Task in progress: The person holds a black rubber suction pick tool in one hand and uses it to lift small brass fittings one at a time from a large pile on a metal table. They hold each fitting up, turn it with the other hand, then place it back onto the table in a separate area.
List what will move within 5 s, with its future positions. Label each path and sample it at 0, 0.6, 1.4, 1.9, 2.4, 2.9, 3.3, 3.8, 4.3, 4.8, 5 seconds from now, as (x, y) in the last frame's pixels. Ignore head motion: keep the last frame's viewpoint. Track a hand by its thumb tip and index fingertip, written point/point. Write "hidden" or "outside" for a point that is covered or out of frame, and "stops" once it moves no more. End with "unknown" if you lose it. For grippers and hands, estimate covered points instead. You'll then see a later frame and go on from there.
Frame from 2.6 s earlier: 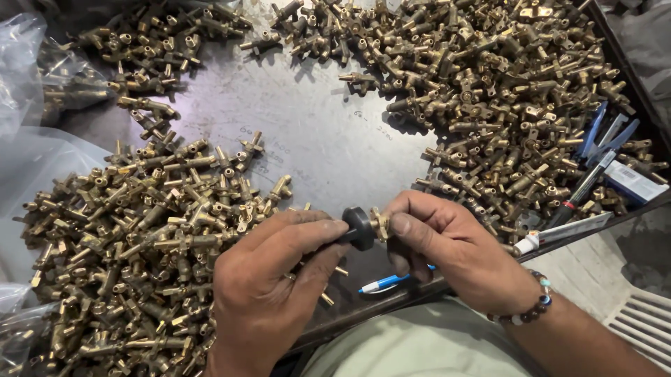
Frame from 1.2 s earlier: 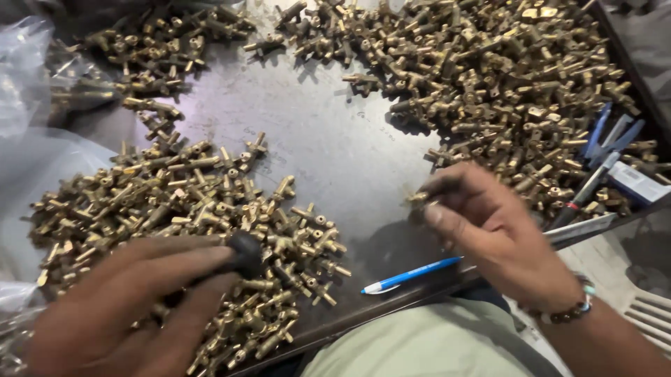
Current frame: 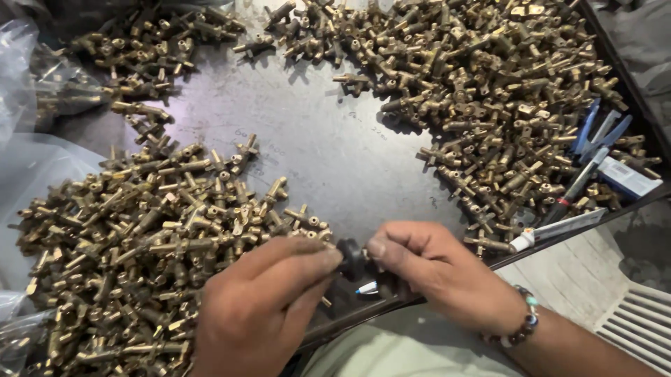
black rubber suction tool: (349, 259) (212, 264) (366, 257) (350, 257) (208, 273) (261, 245) (377, 230) (387, 246) (351, 260) (133, 270) (128, 255)
brass fitting: hidden (450, 174) (391, 256) (374, 254) hidden hidden hidden hidden hidden hidden hidden
brass fitting: (433, 159) (433, 159) (433, 159) (433, 159) (433, 150) (425, 176) (408, 233) (411, 242) (372, 261) hidden hidden
brass fitting: hidden hidden hidden hidden hidden hidden hidden hidden hidden (386, 111) (396, 132)
left hand: (327, 278)/(330, 253) (198, 295)/(192, 261) (347, 277)/(339, 250) (329, 275)/(328, 253) (196, 298)/(192, 273) (251, 268)/(239, 240) (361, 250)/(359, 227) (365, 264)/(364, 246) (331, 283)/(333, 264) (119, 292)/(101, 280) (116, 283)/(91, 268)
right hand: (376, 250)/(375, 272) (444, 185)/(461, 175) (406, 270)/(400, 251) (387, 250)/(377, 247) (442, 167)/(451, 137) (436, 187)/(438, 173) (423, 233)/(410, 232) (412, 250)/(400, 240) (377, 248)/(379, 274) (383, 123)/(396, 106) (379, 137)/(402, 131)

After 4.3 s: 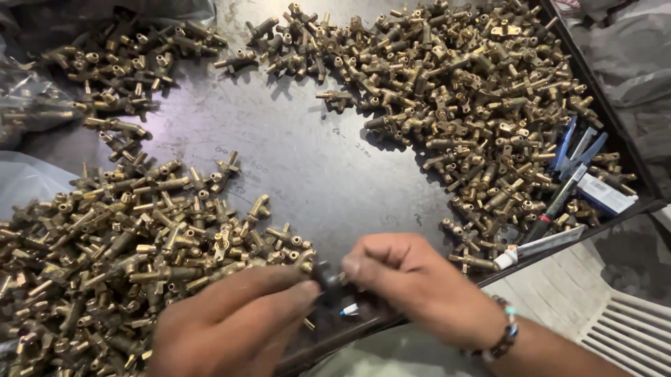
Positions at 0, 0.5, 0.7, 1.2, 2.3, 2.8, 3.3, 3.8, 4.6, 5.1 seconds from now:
black rubber suction tool: (324, 281) (97, 298) (92, 283) (333, 247) (304, 281) (43, 295) (122, 268) (234, 259) (335, 250) (337, 262)
brass fitting: hidden (359, 125) (370, 146) (364, 234) (340, 279) (92, 268) hidden hidden hidden hidden
brass fitting: hidden hidden hidden (374, 146) (374, 146) (374, 142) (359, 195) (353, 194) (359, 249) (362, 258)
left hand: (304, 305)/(305, 286) (83, 323)/(62, 312) (78, 314)/(49, 300) (316, 271)/(311, 247) (288, 304)/(282, 277) (72, 331)/(41, 312) (110, 296)/(77, 274) (229, 281)/(213, 256) (318, 270)/(313, 246) (316, 281)/(312, 258)
right hand: (352, 265)/(355, 291) (357, 137)/(369, 120) (353, 152)/(377, 145) (381, 207)/(375, 227) (350, 258)/(356, 293) (381, 144)/(382, 134) (375, 209)/(372, 173) (364, 205)/(368, 183) (377, 248)/(363, 247) (369, 266)/(356, 254)

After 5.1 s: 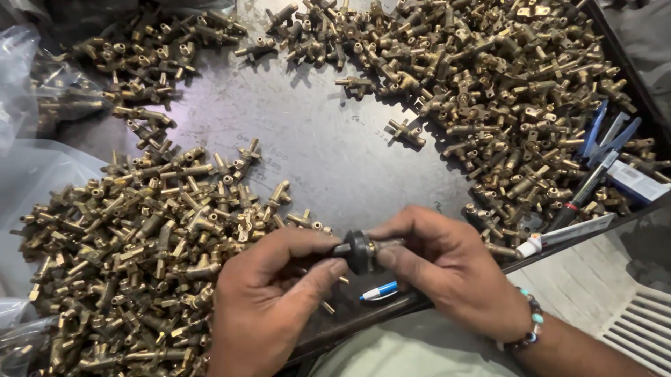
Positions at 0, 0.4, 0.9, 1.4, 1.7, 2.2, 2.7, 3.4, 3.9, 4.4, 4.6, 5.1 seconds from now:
black rubber suction tool: (356, 251) (319, 267) (118, 253) (340, 237) (341, 239) (342, 245) (359, 252) (310, 262) (226, 249) (256, 243) (266, 240) (273, 243)
brass fitting: (382, 248) (349, 259) hidden hidden hidden hidden hidden hidden hidden hidden hidden hidden
brass fitting: (406, 133) (406, 133) (410, 137) (374, 233) (372, 234) (365, 248) (377, 248) (353, 244) hidden hidden hidden hidden
handful of brass fittings: hidden hidden hidden hidden hidden hidden hidden (344, 50) (344, 50) (293, 84) (305, 130) (327, 138)
left hand: (336, 269)/(332, 247) (301, 297)/(301, 274) (100, 288)/(76, 270) (324, 258)/(318, 234) (326, 260)/(318, 235) (326, 263)/(320, 241) (341, 269)/(333, 245) (291, 285)/(287, 267) (221, 270)/(196, 250) (247, 260)/(232, 243) (254, 257)/(240, 238) (260, 267)/(247, 246)
right hand: (388, 257)/(375, 244) (376, 229)/(368, 218) (411, 152)/(418, 139) (396, 226)/(378, 229) (395, 222)/(376, 233) (379, 252)/(370, 242) (386, 242)/(375, 246) (365, 230)/(365, 261) (317, 113)/(312, 47) (294, 108)/(292, 70) (314, 158)/(299, 125) (287, 165)/(277, 139)

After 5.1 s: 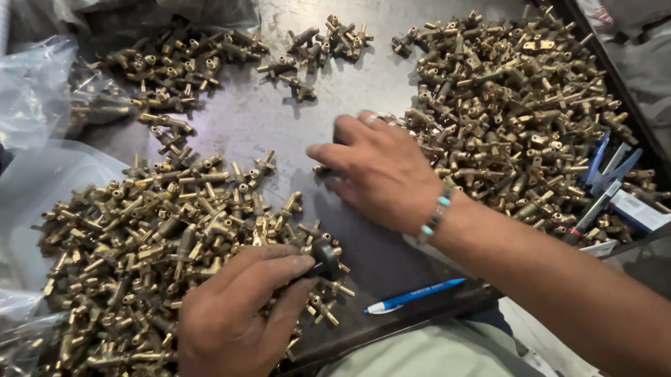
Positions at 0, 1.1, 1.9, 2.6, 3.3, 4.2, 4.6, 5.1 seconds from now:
black rubber suction tool: (324, 259) (373, 297) (240, 333) (389, 325) (402, 344) (386, 337) (412, 324) (417, 323)
handful of brass fittings: (377, 162) (422, 186) stops
brass fitting: hidden (397, 298) (291, 291) hidden hidden hidden hidden hidden
brass fitting: hidden hidden hidden (420, 296) (426, 335) hidden hidden hidden
brass fitting: hidden hidden hidden (471, 245) (471, 245) (446, 258) (453, 308) (450, 339)
left hand: (309, 280)/(301, 260) (352, 305)/(353, 285) (238, 353)/(215, 348) (369, 342)/(367, 324) (386, 362)/(382, 340) (369, 353)/(369, 340) (393, 340)/(390, 324) (396, 341)/(394, 321)
right hand: (330, 184)/(323, 159) (419, 306)/(420, 294) (381, 303)/(369, 236) (440, 313)/(433, 290) (434, 351)/(427, 329) (454, 263)/(459, 254) (466, 318)/(452, 286) (459, 340)/(443, 317)

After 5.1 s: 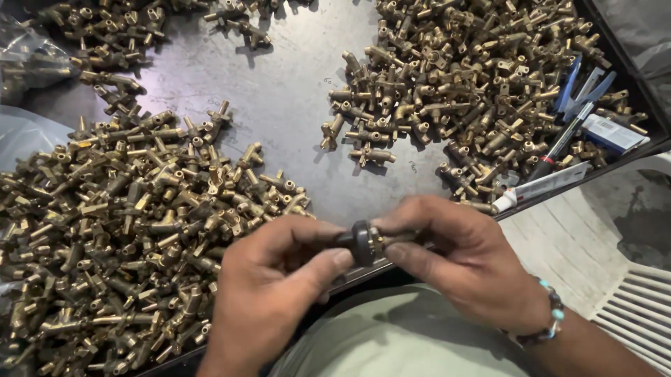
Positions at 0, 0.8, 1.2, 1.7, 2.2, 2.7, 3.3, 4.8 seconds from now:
black rubber suction tool: (362, 243) (246, 237) (313, 198) (329, 201) (337, 207) (334, 231) (158, 249) (85, 292)
brass fitting: (382, 242) (273, 244) hidden hidden hidden hidden hidden hidden
brass fitting: (371, 156) (375, 152) (357, 187) (368, 198) (366, 211) (357, 225) hidden hidden
left hand: (342, 262)/(339, 244) (241, 268)/(214, 246) (301, 220)/(287, 197) (315, 222)/(305, 195) (320, 225)/(315, 202) (313, 249)/(312, 223) (170, 270)/(135, 264) (93, 310)/(69, 317)
right hand: (393, 245)/(380, 227) (375, 173)/(378, 137) (374, 200)/(364, 184) (386, 204)/(372, 188) (383, 221)/(369, 203) (368, 240)/(359, 220) (296, 150)/(269, 106) (397, 180)/(397, 169)

